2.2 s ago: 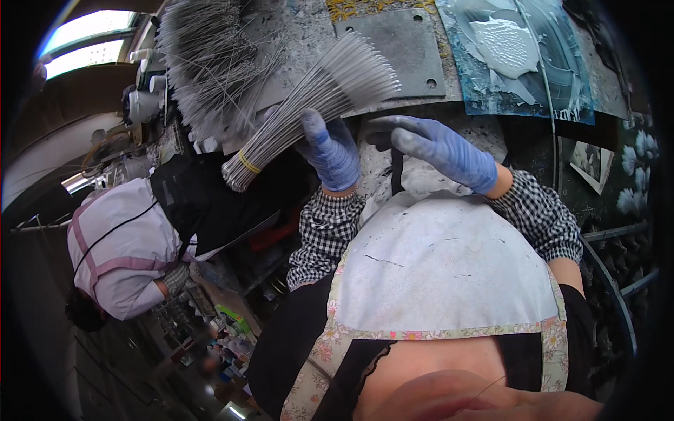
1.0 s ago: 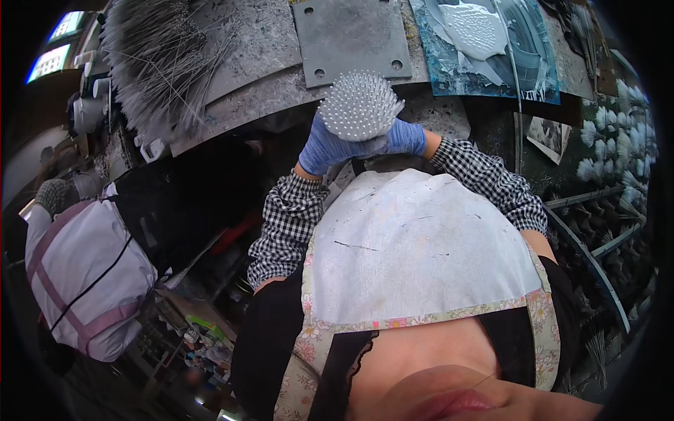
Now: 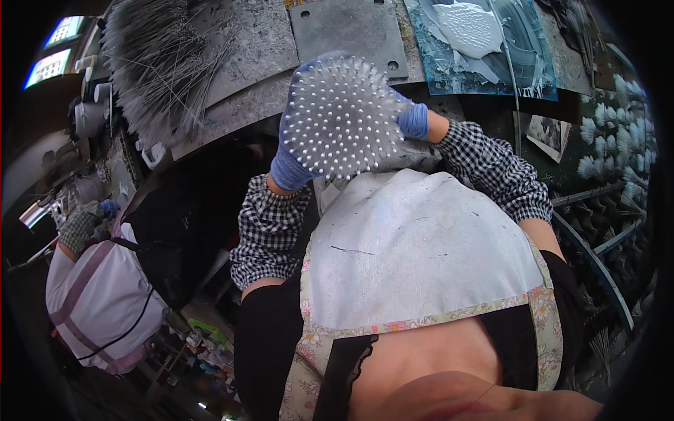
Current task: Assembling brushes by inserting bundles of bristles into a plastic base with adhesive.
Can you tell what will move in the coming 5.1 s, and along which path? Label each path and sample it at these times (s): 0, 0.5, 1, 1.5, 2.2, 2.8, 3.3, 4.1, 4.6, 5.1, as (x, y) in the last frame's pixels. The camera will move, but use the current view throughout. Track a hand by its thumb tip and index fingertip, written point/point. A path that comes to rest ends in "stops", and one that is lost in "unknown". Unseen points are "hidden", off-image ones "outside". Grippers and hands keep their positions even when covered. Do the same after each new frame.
banded bundle of grey bristles: (343, 116) (345, 38) (343, 26) outside outside outside hidden hidden hidden hidden
pile of loose grey bristles: (163, 58) (163, 58) (163, 58) (163, 58) (163, 58) (163, 58) (163, 58) (159, 88) (183, 92) (181, 70)
left hand: (368, 134)/(363, 73) (381, 23)/(380, 4) outside outside outside unknown
right hand: (357, 131)/(338, 103) outside (386, 37)/(393, 32) outside unknown

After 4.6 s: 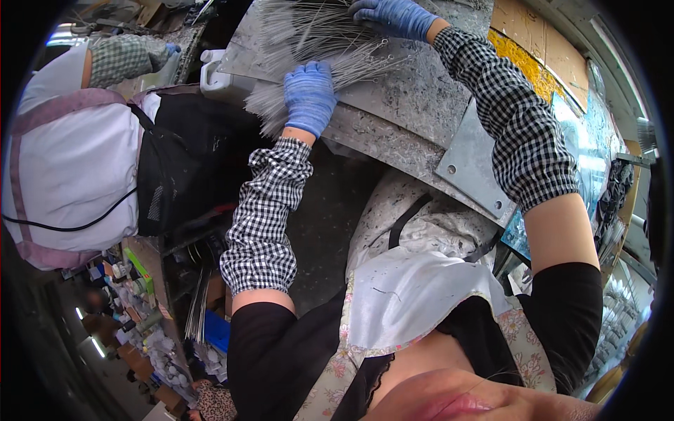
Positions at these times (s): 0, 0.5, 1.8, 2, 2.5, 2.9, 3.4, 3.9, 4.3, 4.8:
pile of loose grey bristles: (311, 42) (317, 19) (315, 3) outside (316, 11) (310, 14) (309, 15) (304, 36) outside outside
left hand: (331, 95)/(323, 66) (322, 53)/(325, 32) (323, 54)/(317, 15) (326, 57)/(317, 20) (327, 65)/(323, 38) (329, 62)/(327, 26) (324, 69)/(323, 20) (333, 74)/(323, 25) (379, 107)/(377, 63) (391, 124)/(387, 100)
right hand: (363, 30)/(357, 21) (425, 42)/(406, 39) (461, 22)/(453, 10) (352, 6)/outside outside outside (377, 20)/(361, 2) (436, 219)/(430, 198) (437, 214)/(442, 199) (429, 208)/(433, 196)

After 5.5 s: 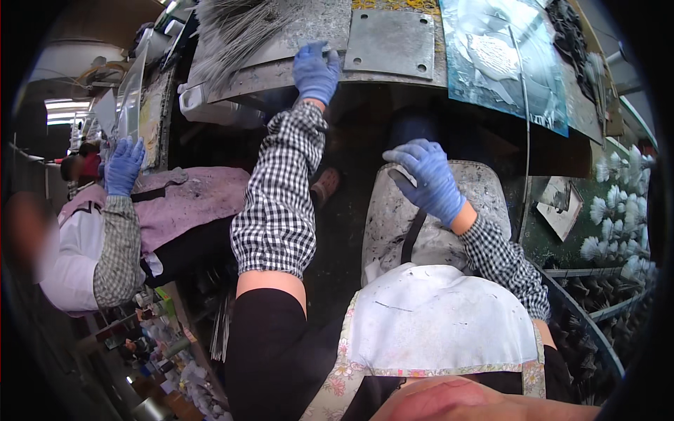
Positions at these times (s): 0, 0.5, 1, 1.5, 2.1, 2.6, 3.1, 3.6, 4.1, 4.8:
left hand: (340, 55)/(331, 45) (387, 183)/(383, 170) (392, 181)/(392, 166) (401, 187)/(402, 172) (411, 183)/(413, 169) (438, 133)/(437, 111) (431, 85)/(412, 64) (417, 76)/(416, 63) (417, 65)/(418, 51) (396, 48)/(403, 51)
right hand: (399, 168)/(394, 152) (396, 205)/(393, 191) (399, 211)/(400, 197) (411, 213)/(408, 200) (429, 212)/(427, 200) (575, 185)/(575, 174) (592, 128)/(593, 132) (591, 112)/(582, 121) (589, 102)/(583, 117) (590, 89)/(578, 108)

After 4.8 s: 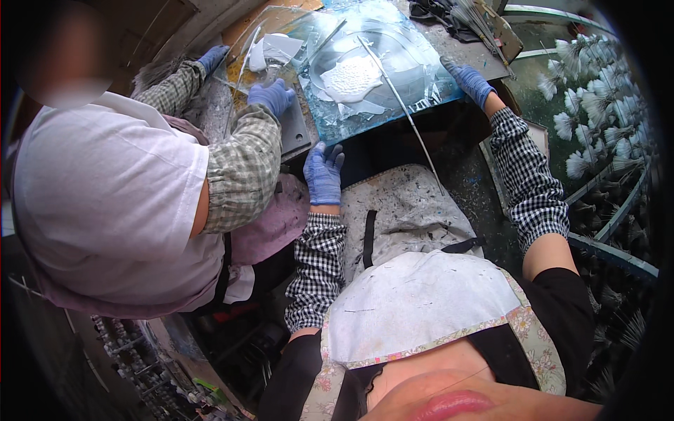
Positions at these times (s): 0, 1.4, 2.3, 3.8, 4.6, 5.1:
blue glass adhesive plate: (371, 68) (378, 55) (364, 49) (362, 48) (374, 46) (369, 44)
left hand: (317, 143)/(322, 141) (326, 122)/(337, 109) (320, 134)/(322, 119) (323, 143)/(319, 131) (321, 147)/(315, 130) (320, 149)/(312, 128)
right hand: (441, 58)/(451, 74) (466, 58)/(468, 76) (453, 50)/(454, 62) (445, 38)/(445, 61) (440, 37)/(441, 60) (440, 43)/(443, 64)

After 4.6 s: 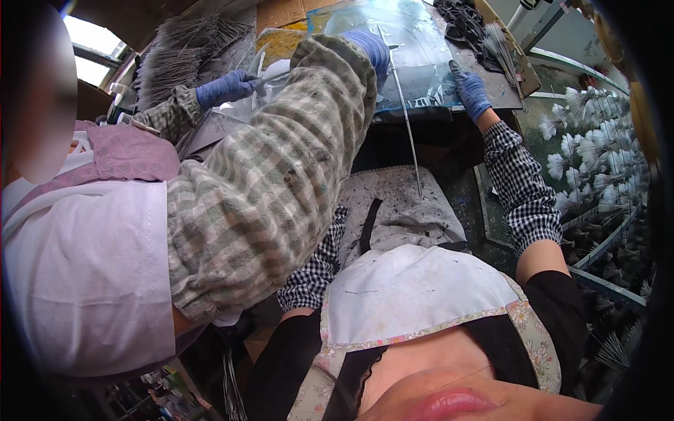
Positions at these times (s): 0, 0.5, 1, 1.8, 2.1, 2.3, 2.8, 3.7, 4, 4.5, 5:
blue glass adhesive plate: (395, 58) (391, 56) (387, 57) (383, 59) (379, 58) (383, 59) (383, 59) (385, 66) (384, 68) (379, 68) (388, 61)
left hand: (334, 133)/(331, 117) (333, 134)/(329, 115) (340, 133)/(336, 110) (344, 138)/(336, 114) (341, 135)/(334, 110) (344, 132)/(339, 107) (350, 141)/(349, 115) (351, 141)/(351, 115) (352, 142)/(351, 116) (340, 144)/(337, 122) (341, 144)/(334, 116)
right hand: (450, 62)/(448, 82) (449, 66)/(449, 85) (454, 72)/(454, 90) (451, 75)/(451, 95) (448, 76)/(448, 92) (455, 75)/(456, 93) (457, 70)/(456, 80) (455, 71)/(456, 79) (459, 78)/(454, 69) (448, 66)/(449, 85) (450, 67)/(448, 84)

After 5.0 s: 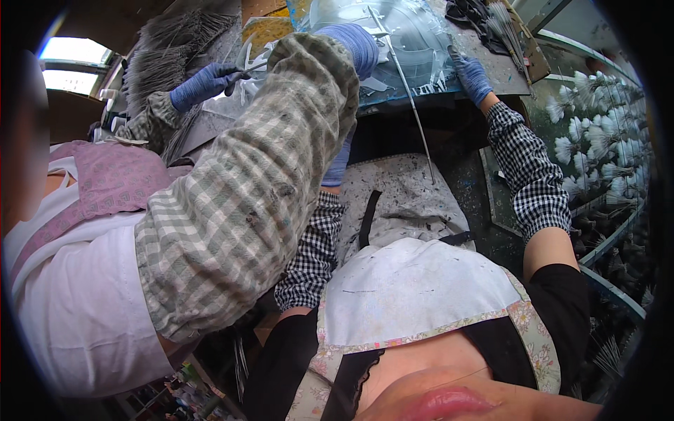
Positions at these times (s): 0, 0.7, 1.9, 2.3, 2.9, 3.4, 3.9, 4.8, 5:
left hand: (338, 132)/(329, 103) (340, 129)/(334, 99) (337, 129)/(328, 105) (343, 128)/(335, 96) (344, 127)/(338, 98) (342, 127)/(333, 97) (343, 132)/(339, 102) (348, 128)/(345, 99) (348, 128)/(346, 100)

